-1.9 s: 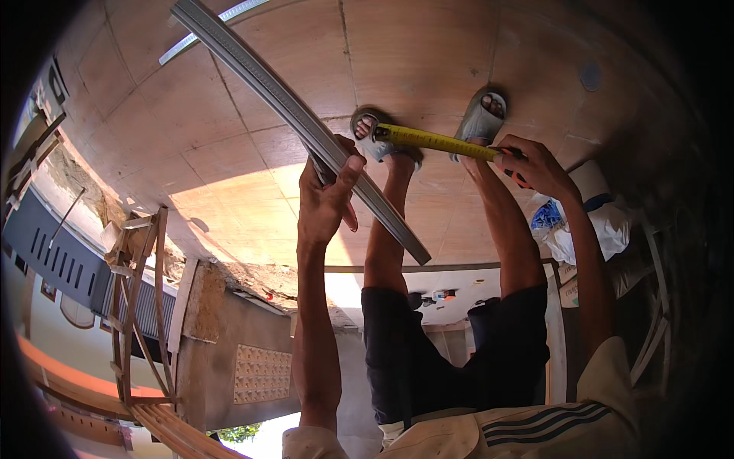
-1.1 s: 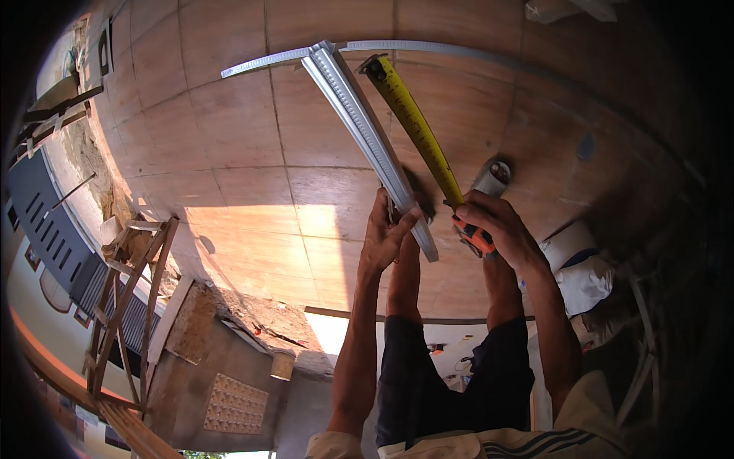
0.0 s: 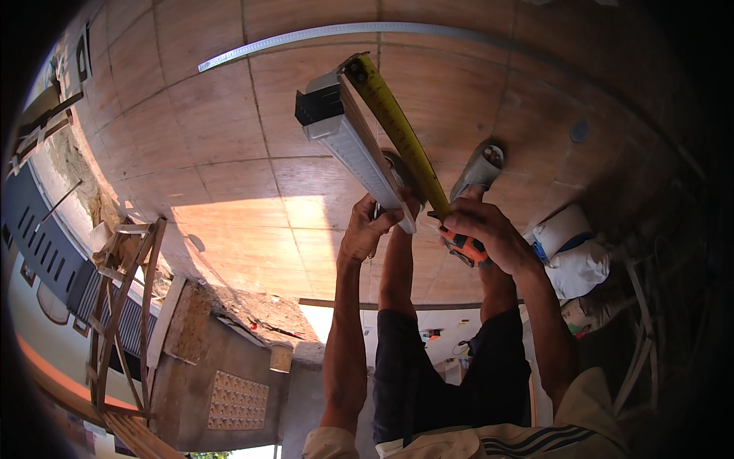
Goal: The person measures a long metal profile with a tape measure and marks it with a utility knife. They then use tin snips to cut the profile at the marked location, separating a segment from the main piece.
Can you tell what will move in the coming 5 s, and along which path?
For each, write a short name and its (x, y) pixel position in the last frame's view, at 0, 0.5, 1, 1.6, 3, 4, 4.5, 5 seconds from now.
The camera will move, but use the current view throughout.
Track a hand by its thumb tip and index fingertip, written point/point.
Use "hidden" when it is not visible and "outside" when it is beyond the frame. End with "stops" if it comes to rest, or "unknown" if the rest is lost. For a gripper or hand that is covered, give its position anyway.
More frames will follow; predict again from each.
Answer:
short metal profile: (369, 161) (353, 157) (356, 154) (310, 181) (360, 183) (328, 187) (331, 144) (351, 112)
orange and black tape measure: (463, 242) (456, 241) (452, 228) (463, 209) (521, 198) (501, 160) (498, 146) (493, 116)
orange-handled tin snips: (376, 212) (376, 212) (378, 211) (352, 192) (307, 203) (364, 211) (352, 168) (353, 135)
left hand: (400, 214)/(401, 200) (391, 220)/(405, 203) (390, 219)/(404, 203) (319, 188)/(364, 167) (246, 179)/(281, 155) (322, 192)/(348, 173) (312, 150)/(345, 138) (319, 111)/(348, 117)
right hand: (449, 216)/(444, 229) (439, 215)/(436, 227) (434, 199)/(427, 213) (445, 205)/(463, 201) (513, 185)/(525, 182) (495, 159)/(498, 163) (487, 138)/(491, 140) (481, 109)/(486, 112)

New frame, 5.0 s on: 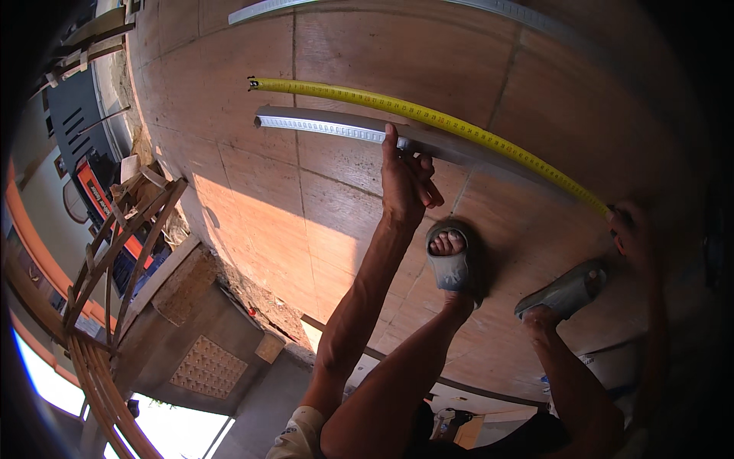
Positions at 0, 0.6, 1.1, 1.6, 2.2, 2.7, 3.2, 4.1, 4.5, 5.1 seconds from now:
short metal profile: (430, 143) (425, 109) stops
long metal profile: (505, 9) (505, 9) (505, 9) (505, 9) (505, 9) (505, 9) (505, 9) (642, 142) (689, 189) (689, 189)
orange and black tape measure: (620, 227) (619, 168) (591, 149) (618, 134) (627, 137) (565, 62) (604, 73) (658, 147) (658, 146) (671, 161)
orange-handled tin snips: (421, 184) (367, 124) (373, 126) (360, 53) (382, 44) (340, 34) outside (484, 52) (608, 105) (640, 122)
left hand: (376, 126)/(423, 149) (370, 87)/(365, 99) (330, 87)/(344, 83) (343, 10)/(346, 15) (365, 3)/(369, 11) outside/(336, 7) outside (505, 68)/(499, 38) (623, 74)/(624, 96) (647, 92)/(650, 111)
right hand: (611, 210)/(612, 215) (602, 162)/(611, 158) (569, 158)/(578, 136) (604, 133)/(607, 104) (614, 130)/(617, 115) (545, 45)/(553, 41) (588, 61)/(590, 58) (657, 142)/(655, 128) (659, 141)/(660, 136) (637, 175)/(654, 172)

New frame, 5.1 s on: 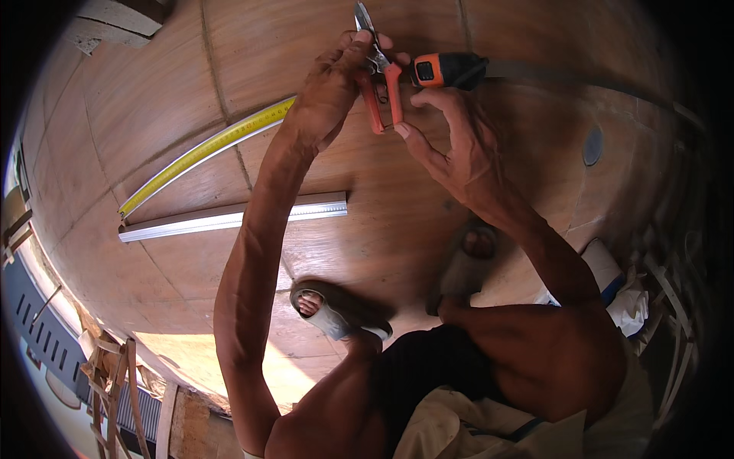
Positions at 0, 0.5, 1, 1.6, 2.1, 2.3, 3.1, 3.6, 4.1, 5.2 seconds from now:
short metal profile: (229, 216) (229, 216) (229, 216) (229, 216) (229, 216) (229, 216) (205, 224) (256, 216) (550, 210) hidden
orange and black tape measure: (447, 70) (447, 70) (447, 70) (447, 70) (447, 70) (442, 65) (430, 42) stops
orange-handled tin snips: (378, 71) (373, 75) (373, 79) (378, 90) (493, 117) (484, 82) (317, 258) (337, 224) (610, 302) (508, 1)
left hand: (359, 34)/(388, 45) (354, 35)/(383, 44) (357, 37)/(378, 47) (368, 44)/(386, 61) (370, 50)/(372, 47) (384, 59)/(380, 46) (335, 108)/(352, 67) (331, 107)/(350, 70) (338, 102)/(354, 64) (351, 104)/(364, 62)
right hand: (408, 128)/(419, 107) (453, 156)/(459, 133) (396, 142)/(411, 127) (388, 88)/(359, 101) (435, 122)/(457, 97) (454, 86)/(464, 44) (334, 244)/(319, 229) (358, 231)/(345, 213) (591, 306)/(596, 295) (481, 6)/outside

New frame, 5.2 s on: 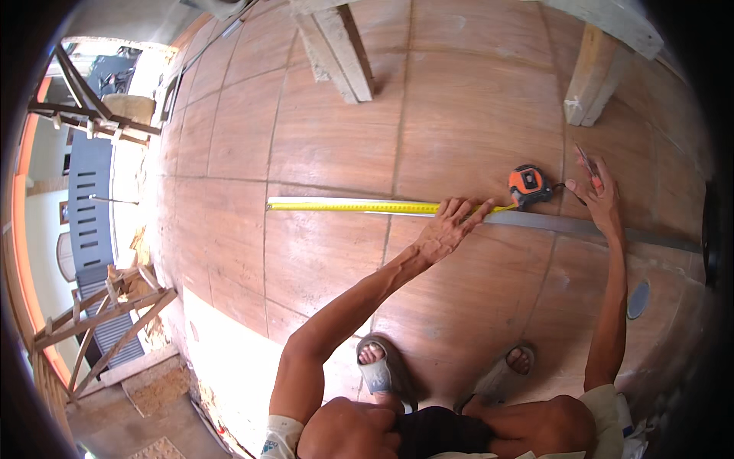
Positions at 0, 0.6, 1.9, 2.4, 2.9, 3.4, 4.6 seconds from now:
orange and black tape measure: (530, 186) (533, 190) (564, 224) (562, 224) (560, 228) (559, 236) (559, 236)
orange-handled tin snips: (592, 172) (564, 166) (599, 228) (593, 231) (595, 244) (525, 279) (518, 270)
left hand: (473, 226)/(492, 200) (478, 226)/(504, 200) (285, 186)/(274, 181) (527, 219)/(528, 213) stops
right hand: (573, 175)/(581, 153) (559, 206)/(561, 169) (584, 239)/(586, 213) (580, 231)/(584, 211) (584, 250)/(592, 222) (513, 287)/(514, 292) (509, 275)/(511, 283)

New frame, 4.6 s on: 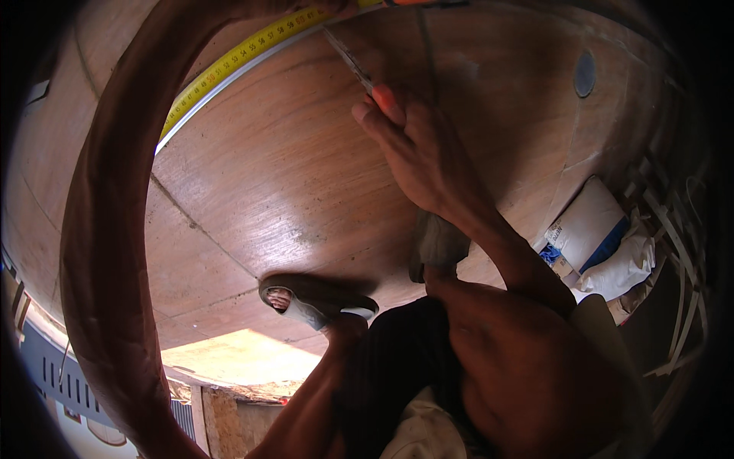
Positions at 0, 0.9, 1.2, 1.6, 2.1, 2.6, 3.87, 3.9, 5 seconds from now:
long metal profile: (378, 9) (378, 9) (378, 9) (378, 9) (378, 9) (378, 9) (378, 9) (378, 9) (421, 14)
orange and black tape measure: (413, 2) (413, 2) (413, 2) (434, 64) (442, 130) (441, 120) (441, 130) (443, 129) (440, 121)
orange-handled tin snips: (374, 90) (383, 124) (494, 8) (472, 50) (466, 125) (461, 103) (446, 94) (448, 93) (440, 88)
left hand: (346, 5)/outside (339, 12)/outside (347, 8)/outside (311, 97)/(298, 91) (267, 210)/(255, 208) (273, 193)/(274, 203) (358, 145)/(354, 120) (352, 143)/(347, 118) (308, 49)/(297, 56)
right hand: (361, 108)/(376, 113) (378, 141)/(391, 128) (455, 23)/outside (451, 86)/(462, 24) (444, 142)/(442, 99) (445, 134)/(446, 74) (429, 138)/(450, 80) (430, 137)/(452, 79) (433, 121)/(455, 74)

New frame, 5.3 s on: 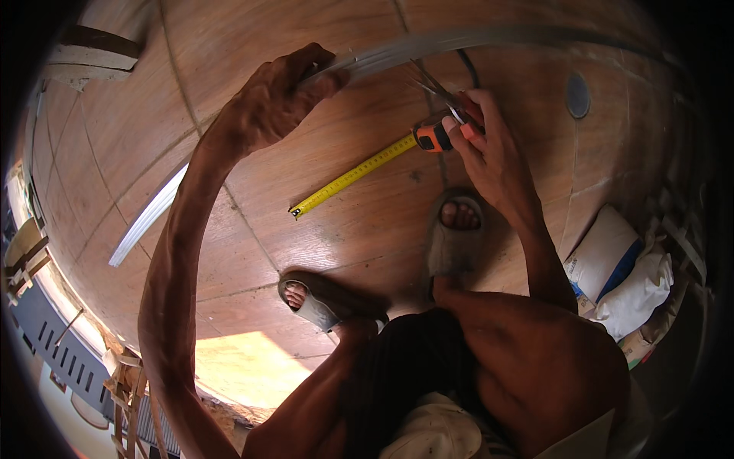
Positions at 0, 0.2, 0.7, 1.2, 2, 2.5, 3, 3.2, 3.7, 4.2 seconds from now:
long metal profile: (413, 47) (410, 43) (427, 53) (440, 74) (439, 71) (440, 76) (456, 79) (449, 47) (461, 64) (469, 69)
orange-handled tin snips: (454, 108) (431, 143) (423, 150) (424, 169) (423, 167) (423, 169) (438, 172) (439, 190) (434, 160) (432, 166)
left hand: (346, 75)/(325, 76) (357, 91)/(332, 67) (364, 98)/(340, 63) (385, 125)/(358, 91) (383, 143)/(354, 126) (370, 125)/(351, 104) (403, 132)/(380, 113) (403, 114)/(369, 95) (431, 139)/(371, 103) (439, 143)/(385, 104)
right hand: (444, 126)/(457, 99) (423, 156)/(434, 135) (414, 171)/(423, 163) (416, 187)/(425, 181) (415, 185)/(431, 196) (414, 186)/(435, 203) (425, 193)/(433, 186) (431, 209)/(435, 192) (425, 179)/(431, 173) (422, 185)/(429, 186)

